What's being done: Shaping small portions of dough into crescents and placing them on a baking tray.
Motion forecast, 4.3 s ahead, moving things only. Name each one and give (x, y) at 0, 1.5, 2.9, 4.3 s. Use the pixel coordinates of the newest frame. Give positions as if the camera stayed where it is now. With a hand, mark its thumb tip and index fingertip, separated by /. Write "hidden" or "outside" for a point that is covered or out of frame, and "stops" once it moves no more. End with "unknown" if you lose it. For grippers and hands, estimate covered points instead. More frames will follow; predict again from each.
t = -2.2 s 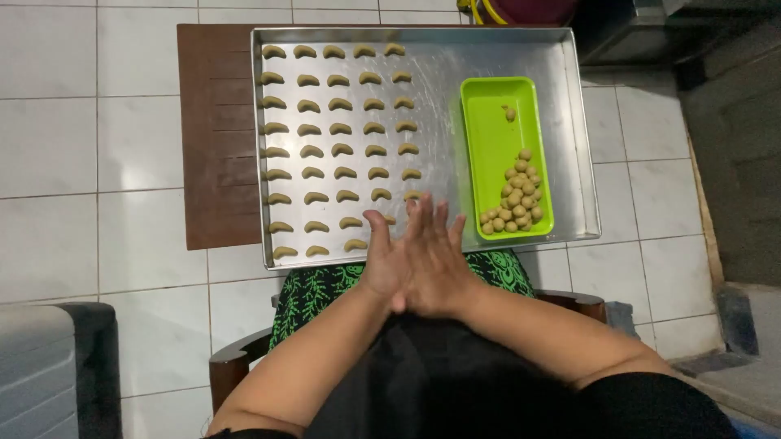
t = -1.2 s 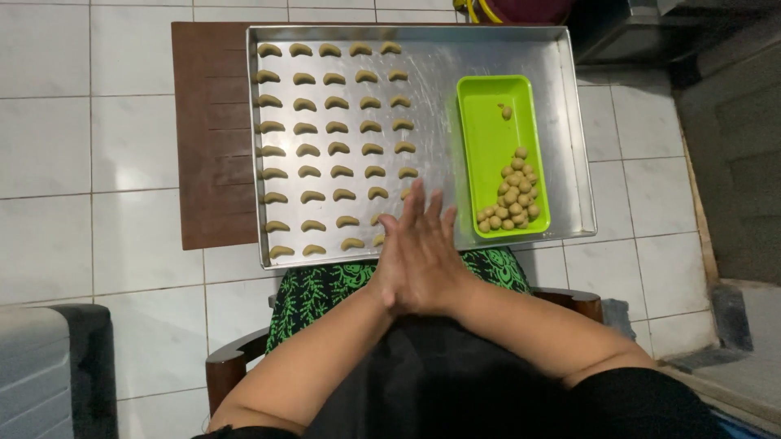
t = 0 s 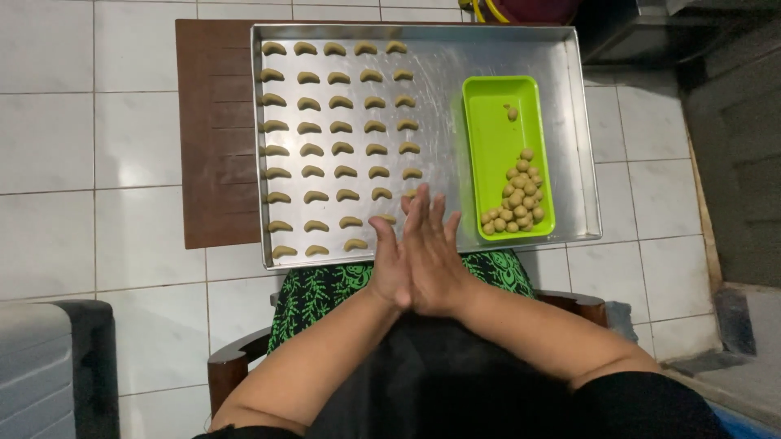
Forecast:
large metal baking tray: (423, 143) (423, 143) (423, 143) (438, 137)
small piece of dough: hidden (420, 253) (438, 141) (449, 146)
left hand: (395, 297)/(420, 189) (372, 207)/(394, 189) (417, 199)/(411, 188) (411, 257)/(408, 253)
right hand: (405, 249)/(443, 165) (419, 259)/(416, 243) (438, 156)/(442, 142) (422, 254)/(431, 254)

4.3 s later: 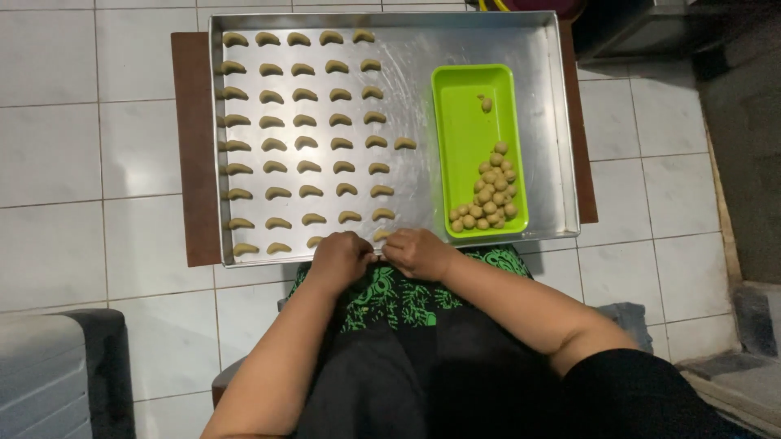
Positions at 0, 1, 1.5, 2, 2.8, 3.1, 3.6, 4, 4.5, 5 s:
left hand: (370, 259)/(369, 254) (412, 235)/(408, 220) (385, 186)/(454, 191) (395, 234)/(445, 199) (388, 194)/(459, 201) (381, 203)/(439, 186) (374, 207)/(448, 189) (364, 273)/(427, 196) (394, 216)/(468, 218) (381, 217)/(463, 197)
right hand: (382, 255)/(392, 256) (486, 208)/(484, 202) (443, 234)/(429, 177) (400, 352)/(402, 233) (416, 252)/(448, 171) (412, 264)/(447, 173) (399, 346)/(417, 235) (398, 321)/(423, 217) (406, 263)/(452, 180) (408, 303)/(440, 208)

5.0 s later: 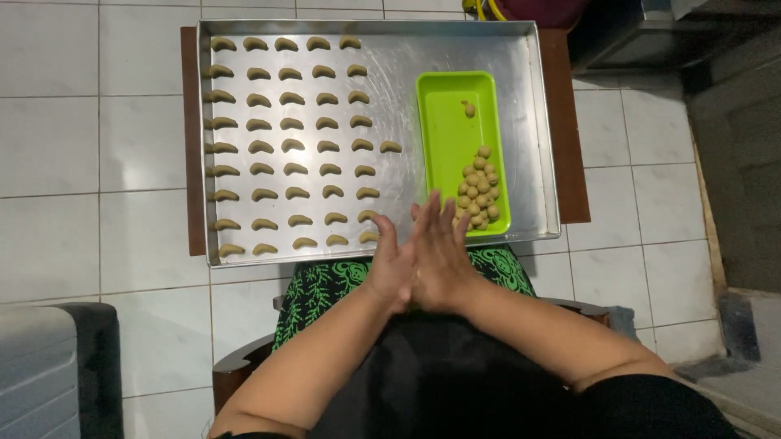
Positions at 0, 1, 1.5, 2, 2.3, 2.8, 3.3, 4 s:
left hand: (367, 215)/(447, 196) (368, 215)/(449, 197) (386, 215)/(464, 229) (374, 212)/(436, 201) (376, 233)/(430, 201) (376, 216)/(442, 202) (397, 298)/(421, 195) (354, 208)/(401, 184)
right hand: (394, 301)/(426, 207) (395, 304)/(424, 212) (393, 272)/(437, 179) (392, 321)/(416, 218) (386, 333)/(409, 227) (415, 244)/(446, 168) (405, 239)/(444, 164) (407, 254)/(413, 220)

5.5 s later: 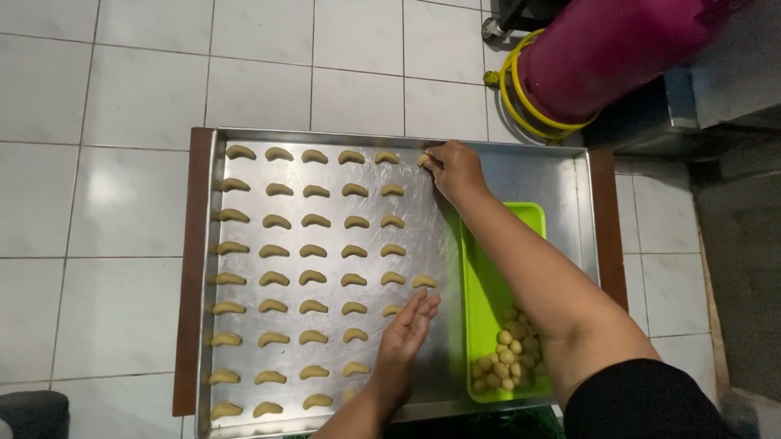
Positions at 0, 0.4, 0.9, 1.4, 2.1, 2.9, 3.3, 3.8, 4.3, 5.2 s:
left hand: (426, 317)/(425, 292) (427, 319)/(425, 291) (423, 315)/(422, 290) (426, 316)/(422, 289) (454, 333)/(447, 311) (443, 360)/(455, 340) (411, 420)/(489, 406) outside/(508, 415) outside/(510, 399) outside/(485, 400)
right hand: (424, 161)/(426, 152) (391, 166)/(401, 152) (398, 166)/(404, 158) (440, 169)/(445, 152) (503, 303)/(501, 288) (476, 392)/(481, 376) outside outside/(506, 413) outside/(495, 405) outside/(457, 438)

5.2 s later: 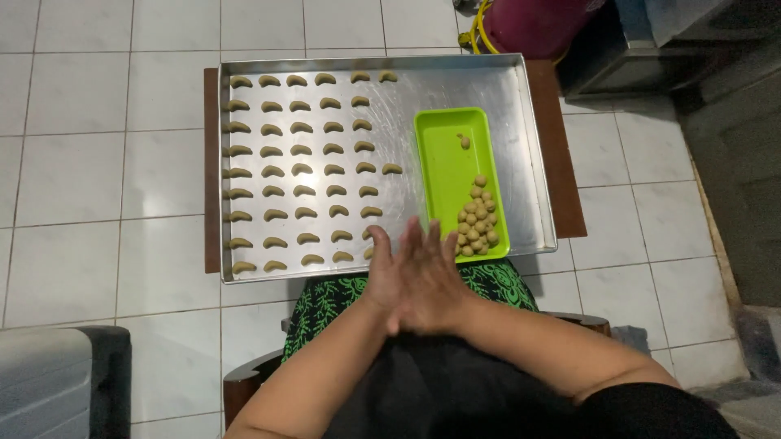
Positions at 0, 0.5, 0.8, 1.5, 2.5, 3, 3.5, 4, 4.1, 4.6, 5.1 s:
left hand: (364, 227)/(428, 215) (374, 208)/(459, 216) (372, 229)/(446, 222) (369, 226)/(443, 224) (369, 214)/(430, 194) (357, 239)/(421, 205) (359, 230)/(413, 200) (347, 221)/(432, 200) (345, 226)/(428, 209) (351, 239)/(396, 213) (391, 220)/(394, 204)
right hand: (382, 331)/(403, 232) (389, 257)/(430, 189) (394, 257)/(437, 181) (385, 268)/(427, 186) (385, 298)/(403, 211) (385, 301)/(408, 202) (398, 253)/(429, 180) (383, 275)/(414, 191) (395, 262)/(418, 184) (405, 272)/(402, 253) (408, 264)/(403, 249)

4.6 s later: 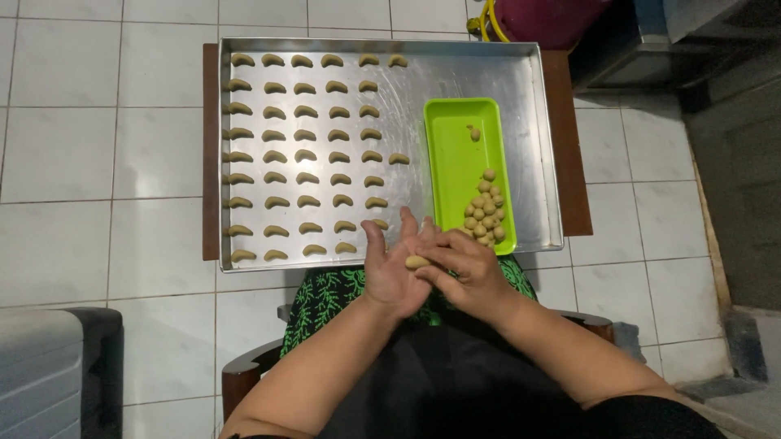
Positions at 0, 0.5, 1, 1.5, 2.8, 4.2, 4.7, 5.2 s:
small piece of dough: (416, 261) (421, 253) (422, 185) (431, 59) (425, 57) stops
left hand: (359, 230)/(405, 204) (402, 212)/(402, 195) (388, 170)/(381, 164) (419, 157)/(406, 154) (433, 184)/(425, 185) (380, 196)/(462, 199) (379, 204)/(439, 195) (390, 197)/(466, 212)
right hand: (415, 267)/(413, 247) (416, 258)/(412, 242) (422, 195)/(421, 183) (432, 70)/(435, 57) (453, 236)/(453, 219) (419, 219)/(444, 169) (394, 326)/(410, 224) (405, 237)/(441, 175)

